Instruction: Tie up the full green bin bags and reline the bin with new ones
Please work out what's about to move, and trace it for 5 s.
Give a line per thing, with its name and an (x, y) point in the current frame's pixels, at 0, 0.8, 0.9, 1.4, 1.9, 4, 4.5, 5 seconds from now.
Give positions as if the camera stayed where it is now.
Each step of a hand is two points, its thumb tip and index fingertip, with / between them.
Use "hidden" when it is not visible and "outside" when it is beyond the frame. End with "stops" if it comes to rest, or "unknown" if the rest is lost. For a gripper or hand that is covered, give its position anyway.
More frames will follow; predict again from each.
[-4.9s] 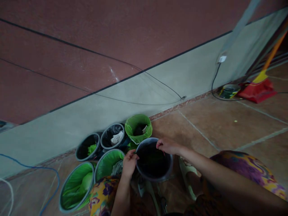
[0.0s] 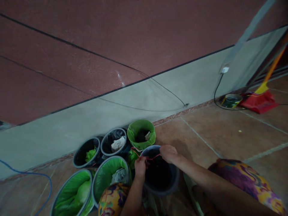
black bin bag with red drawstring: (158, 172) (159, 173) (159, 174) (158, 175) (158, 174) (158, 165) (160, 165) (155, 167)
green-lined bucket with handle: (141, 134) (141, 134) (141, 134) (141, 134) (141, 134) (142, 135) (153, 132) (165, 127)
left hand: (145, 157)/(147, 161) (154, 156)/(155, 159) (153, 156)/(154, 159) (152, 159)/(152, 158) (152, 160)/(153, 157) (155, 166)/(158, 165) (153, 163)/(155, 162) (143, 146)/(147, 146)
right hand: (163, 157)/(162, 158) (156, 156)/(150, 159) (157, 160)/(153, 163) (157, 161)/(157, 165) (157, 157)/(153, 159) (149, 137)/(148, 140) unknown

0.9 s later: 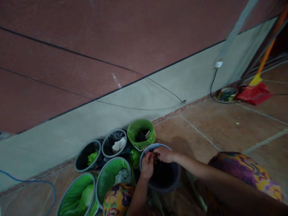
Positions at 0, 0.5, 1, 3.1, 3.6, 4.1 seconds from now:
black bin bag with red drawstring: (161, 172) (160, 172) (160, 171) (160, 162) (162, 163) (156, 165)
green-lined bucket with handle: (141, 134) (141, 134) (141, 134) (142, 135) (153, 130) (165, 125)
left hand: (154, 154)/(156, 157) (154, 157)/(153, 157) (153, 159)/(154, 155) (157, 164)/(159, 163) (154, 161)/(157, 160) (143, 145)/(147, 145)
right hand: (158, 157)/(154, 161) (158, 158)/(159, 163) (158, 155)/(154, 157) (149, 136)/(148, 139) unknown

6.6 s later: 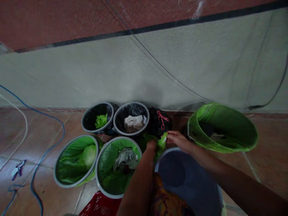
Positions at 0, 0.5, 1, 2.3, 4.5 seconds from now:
empty green bin bag: (161, 144) (188, 165) hidden outside (207, 214)

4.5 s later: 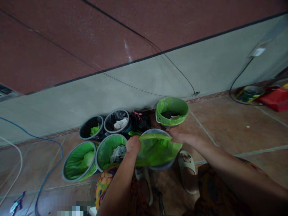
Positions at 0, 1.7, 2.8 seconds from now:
left hand: (137, 141)/(139, 140) (143, 136)/(144, 136) (146, 138)/(147, 137)
right hand: (168, 142)/(163, 133) (163, 143)/(157, 133) (157, 137)/(152, 129)

